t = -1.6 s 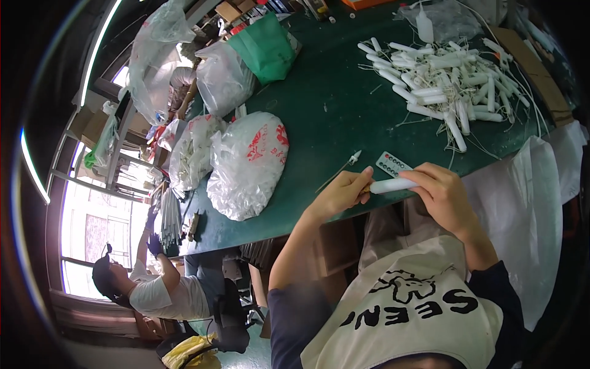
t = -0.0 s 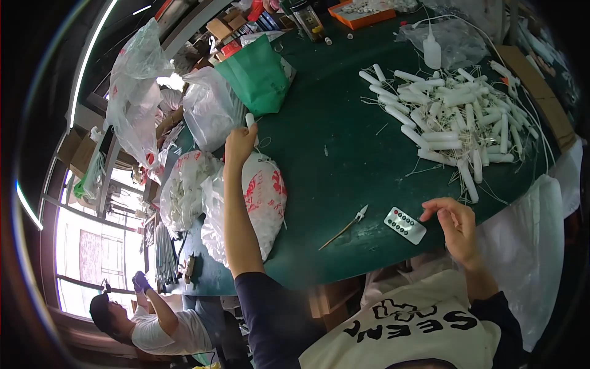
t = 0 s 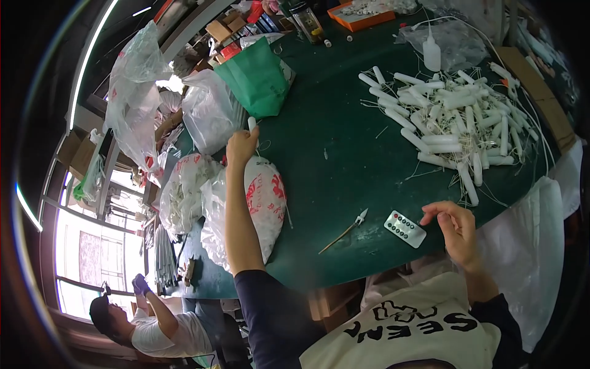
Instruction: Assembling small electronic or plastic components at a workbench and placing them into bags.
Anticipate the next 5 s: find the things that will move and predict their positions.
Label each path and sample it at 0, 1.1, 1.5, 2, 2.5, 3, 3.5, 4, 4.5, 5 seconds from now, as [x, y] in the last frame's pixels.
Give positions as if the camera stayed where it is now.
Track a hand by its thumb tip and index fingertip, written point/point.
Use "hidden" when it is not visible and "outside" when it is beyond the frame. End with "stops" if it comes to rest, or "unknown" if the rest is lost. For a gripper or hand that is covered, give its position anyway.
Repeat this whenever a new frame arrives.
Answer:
white LED candle tube with string: [252, 125] [270, 130] stops
white LED candle tube with string: hidden hidden hidden [411, 124] [496, 84] [556, 120] hidden [413, 275] [388, 277] [384, 281]
yellow batteries: hidden hidden hidden hidden [289, 222] [308, 226] [328, 230] [327, 263] [303, 294] [291, 301]
left hand: [258, 127]/[252, 141] [277, 128]/[266, 126] [291, 180]/[292, 172] [275, 207]/[284, 208] [283, 210]/[299, 215] [313, 216]/[322, 212] [323, 216]/[337, 219] [332, 241]/[335, 230] [323, 279]/[309, 268] [301, 290]/[295, 282]
right hand: [439, 211]/[428, 210] [470, 181]/[470, 176] [424, 160]/[421, 152] [425, 133]/[429, 125] [494, 82]/[483, 72] [560, 118]/[557, 103] unknown

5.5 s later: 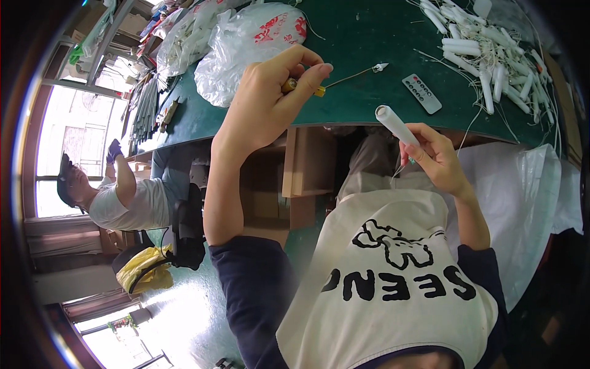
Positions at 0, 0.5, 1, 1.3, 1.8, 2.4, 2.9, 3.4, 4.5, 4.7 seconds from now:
white LED candle tube with string: [397, 127] [396, 124] [396, 120] [396, 123] [409, 117] [408, 116] [427, 120] [438, 115] [430, 118] [418, 119]
flame-shaped bulb on thin stick: [357, 75] [357, 75] [357, 75] [357, 75] [357, 75] [357, 75] [357, 75] [363, 74] [423, 105] [412, 105]
yellow batteries: [303, 88] [314, 82] [319, 84] [345, 80] hidden hidden hidden hidden hidden hidden
left hand: [325, 70]/[316, 70] [333, 65]/[328, 64] [334, 64]/[335, 64] [353, 53]/[356, 50] [404, 87]/[400, 71] [394, 81]/[402, 63] [386, 41]/[380, 33] [354, 76]/[349, 73] [426, 102]/[432, 107] [414, 100]/[425, 113]
right hand: [407, 145]/[397, 133] [408, 141]/[397, 130] [406, 136]/[396, 125] [409, 138]/[400, 125] [414, 136]/[407, 123] [416, 135]/[409, 120] [434, 131]/[422, 117] [447, 130]/[432, 118] [434, 134]/[425, 120] [426, 131]/[418, 117]

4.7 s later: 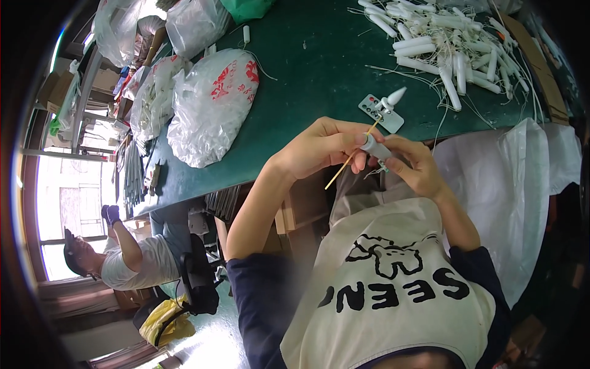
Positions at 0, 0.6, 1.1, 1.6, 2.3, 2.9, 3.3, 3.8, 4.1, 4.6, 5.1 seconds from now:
white LED candle tube with string: [376, 149] [355, 160] [354, 167] [353, 164] [344, 159] [382, 136] [384, 146] [385, 136] [369, 123] [389, 98] [270, 39]
small remote control: [381, 113] [377, 107] [395, 129] [399, 151] [394, 103] [400, 107] stops
flame-shaped bulb on thin stick: [364, 140] [345, 153] [348, 158] [346, 156] [334, 150] [341, 99] [353, 109] [357, 105] stops
yellow batteries: hidden hidden hidden hidden hidden hidden hidden hidden hidden [348, 87] [256, 35]
left hand: [364, 136]/[380, 142] [344, 152]/[355, 156] [347, 161]/[356, 164] [345, 160]/[354, 160] [331, 155]/[342, 156] [340, 101]/[346, 104] [351, 92]/[354, 100] [365, 107]/[364, 140] [355, 87]/[360, 114] [340, 72]/[359, 95] [270, 23]/[273, 42]
right hand: [388, 156]/[378, 143] [369, 114]/[382, 94] [380, 130]/[379, 119] [389, 134]/[392, 150] [388, 96]/[395, 86] [389, 147]/[386, 132] [396, 155]/[395, 134] [406, 143]/[403, 121] [397, 129]/[389, 110] [403, 107]/[407, 85] [424, 101]/[428, 85]

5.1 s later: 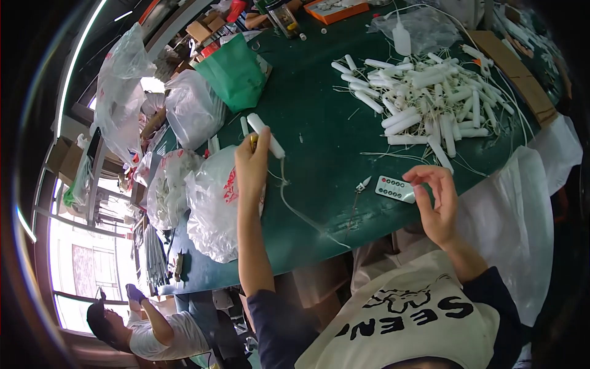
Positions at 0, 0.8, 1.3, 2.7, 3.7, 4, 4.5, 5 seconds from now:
white LED candle tube with string: [266, 136] [251, 120] [247, 122] [250, 126] stops
white LED candle tube with string: [407, 140] [407, 140] [407, 140] [407, 140] [407, 134] [426, 104] [527, 68] [462, 225]
yellow batteries: [254, 140] hidden hidden [270, 179] [289, 210] [294, 219] [298, 217] [334, 219]
left hand: [264, 127]/[271, 143] [253, 119]/[240, 126] [252, 121]/[241, 127] [262, 168]/[271, 173] unknown
right hand: [417, 186]/[419, 171] [407, 190]/[405, 187] [410, 192]/[407, 189] [443, 120]/[441, 112] [414, 137]/[413, 128] [419, 108]/[426, 99] [521, 68]/[521, 49] [458, 248]/[442, 224]

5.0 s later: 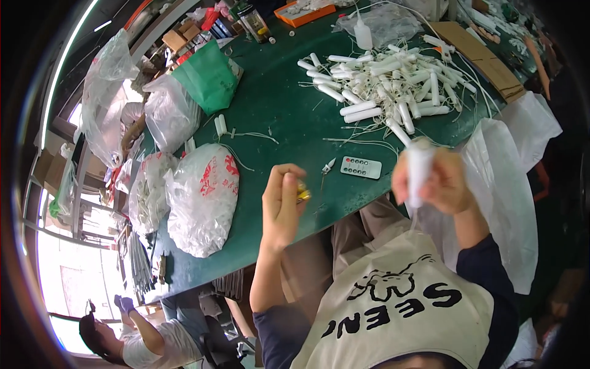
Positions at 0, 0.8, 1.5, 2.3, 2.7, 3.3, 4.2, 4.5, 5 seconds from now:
white LED candle tube with string: [418, 173] [364, 198] [366, 194] [367, 195] [373, 190] [374, 190] [366, 203] [360, 213] [353, 216]
flame-shaped bulb on thin stick: [323, 180] hidden hidden hidden [326, 178] [322, 165] [354, 199] [347, 209] [343, 215]
yellow batteries: [302, 193] [323, 190] [342, 186] hidden hidden hidden hidden hidden hidden
left hand: [287, 171]/[301, 175] [340, 179]/[338, 174] [333, 173]/[339, 159] [342, 176]/[347, 156] [328, 184]/[318, 184] [315, 172]/[316, 175] [354, 199]/[367, 198] [346, 210]/[357, 210] [343, 216]/[353, 214]
right hand: [417, 194]/[400, 178] [362, 211]/[358, 190] [364, 206]/[360, 189] [362, 205]/[359, 189] [370, 198]/[368, 183] [369, 198]/[368, 183] [371, 203]/[366, 189] [365, 175]/[362, 154] [361, 177]/[362, 150]

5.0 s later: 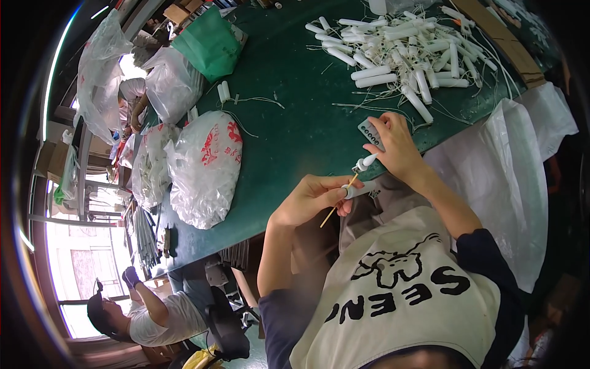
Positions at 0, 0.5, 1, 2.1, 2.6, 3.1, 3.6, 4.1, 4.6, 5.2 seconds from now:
small remote control: [374, 136] [375, 141] [401, 150] [405, 155] [409, 159] [408, 155] [412, 159] [384, 181] [389, 177] [388, 182]
flame-shaped bulb on thin stick: [348, 188] [343, 194] [337, 195] [337, 193] [338, 192] [337, 193] [336, 192] [353, 190] [340, 187] [356, 193]
left hand: [348, 188]/[359, 187] [344, 196]/[354, 194] [335, 198]/[349, 193] [336, 195]/[345, 196] [338, 195]/[346, 193] [338, 192]/[347, 190] [337, 192]/[346, 191] [350, 190]/[361, 189] [341, 193]/[339, 179] [356, 193]/[357, 177]
right hand: [369, 147]/[371, 119] [377, 151]/[374, 122] [395, 138]/[386, 138] [398, 139]/[389, 147] [403, 145]/[395, 155] [403, 138]/[400, 152] [405, 143]/[405, 157] [373, 195]/[362, 172] [372, 187]/[372, 169] [372, 189]/[372, 173]

